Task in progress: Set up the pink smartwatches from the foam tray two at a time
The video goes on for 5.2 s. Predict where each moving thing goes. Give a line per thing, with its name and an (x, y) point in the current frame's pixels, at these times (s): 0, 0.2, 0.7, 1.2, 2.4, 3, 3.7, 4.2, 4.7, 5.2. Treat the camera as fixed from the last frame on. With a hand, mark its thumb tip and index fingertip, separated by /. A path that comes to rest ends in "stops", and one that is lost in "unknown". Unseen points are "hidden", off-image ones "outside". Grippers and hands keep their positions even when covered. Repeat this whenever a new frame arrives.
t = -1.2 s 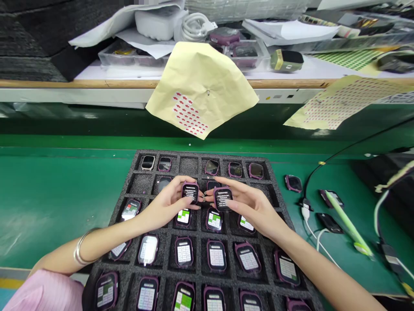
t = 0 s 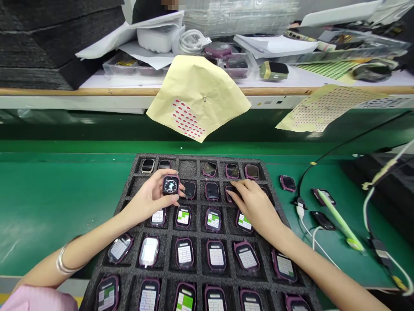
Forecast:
pink smartwatch: (171, 185) (181, 186) (184, 192) (186, 195) (183, 201) (183, 199) (182, 195) (188, 192) stops
pink smartwatch: (232, 193) (231, 193) (211, 189) (217, 200) (216, 204) (216, 202) (216, 205) (214, 196) (215, 195) (218, 195)
left hand: (181, 194)/(177, 174) (192, 197)/(190, 176) (195, 202)/(195, 182) (197, 208)/(197, 187) (189, 208)/(195, 196) (189, 206)/(196, 194) (192, 199)/(193, 185) (191, 201)/(195, 182) (191, 203)/(196, 184) (191, 204)/(197, 185)
right hand: (232, 187)/(229, 184) (224, 193)/(224, 193) (218, 185)/(204, 173) (221, 203)/(211, 188) (215, 210)/(207, 191) (216, 204)/(207, 190) (217, 206)/(207, 192) (219, 195)/(207, 179) (218, 196)/(208, 177) (219, 204)/(209, 178)

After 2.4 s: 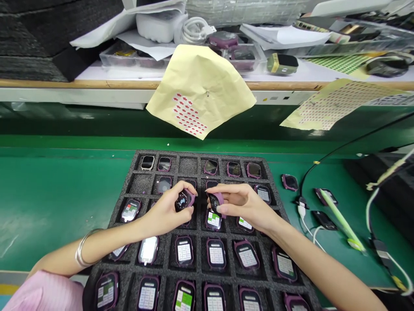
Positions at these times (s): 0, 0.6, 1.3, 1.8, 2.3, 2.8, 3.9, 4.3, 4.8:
pink smartwatch: (184, 200) (184, 199) (182, 194) (188, 192) (189, 193) (191, 194) (158, 182) (138, 184) (137, 184)
pink smartwatch: (217, 203) (217, 202) (217, 205) (215, 196) (217, 195) (219, 195) hidden hidden hidden
left hand: (189, 207)/(195, 195) (190, 205)/(197, 193) (192, 198)/(194, 184) (192, 200)/(195, 180) (191, 202)/(197, 183) (191, 203)/(197, 184) (166, 192)/(164, 167) (151, 188)/(150, 172) (170, 183)/(170, 174)
right hand: (216, 209)/(207, 190) (217, 204)/(208, 189) (218, 205)/(208, 191) (220, 194)/(208, 178) (219, 195)/(209, 176) (220, 204)/(210, 177) (210, 189)/(210, 181) (210, 188)/(207, 187) (213, 187)/(204, 169)

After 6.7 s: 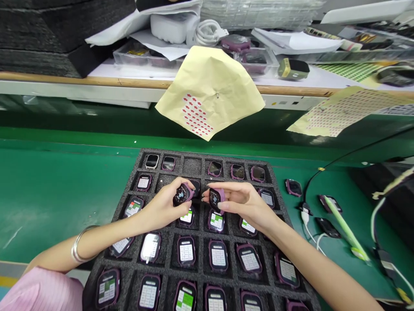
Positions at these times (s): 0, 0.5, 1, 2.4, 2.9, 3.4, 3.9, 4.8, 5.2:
pink smartwatch: (182, 194) (182, 193) (181, 191) (188, 192) (188, 193) (188, 196) (185, 196) (162, 183) (161, 182)
left hand: (188, 200)/(195, 189) (188, 199)/(194, 186) (187, 195)/(193, 181) (190, 196)/(194, 182) (189, 197)/(195, 184) (194, 195)/(195, 186) (194, 197)/(194, 186) (170, 186)/(167, 168) (159, 157)/(155, 158)
right hand: (218, 206)/(209, 185) (220, 206)/(209, 186) (219, 205)/(209, 186) (220, 195)/(211, 176) (220, 195)/(211, 176) (223, 195)/(211, 176) (215, 205)/(210, 172) (189, 190)/(188, 182) (194, 183)/(190, 178)

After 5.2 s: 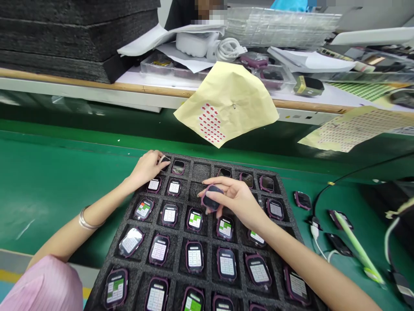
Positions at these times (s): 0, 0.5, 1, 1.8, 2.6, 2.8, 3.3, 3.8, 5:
silver smartwatch: (161, 160) (181, 179) (181, 187) (183, 192) (182, 190) (183, 190) (184, 190) (188, 189) (191, 189)
left hand: (170, 161)/(165, 162) (187, 171)/(193, 171) (190, 193)/(192, 173) (189, 196)/(195, 176) (187, 194)/(195, 178) (188, 195)/(195, 182) (189, 196)/(197, 182) (194, 198)/(194, 175) (191, 193)/(197, 179)
right hand: (207, 190)/(202, 184) (213, 199)/(199, 182) (220, 200)/(205, 183) (220, 205)/(205, 187) (219, 204)/(206, 187) (220, 204)/(207, 187) (218, 204)/(206, 186) (219, 196)/(205, 182) (217, 195)/(209, 174)

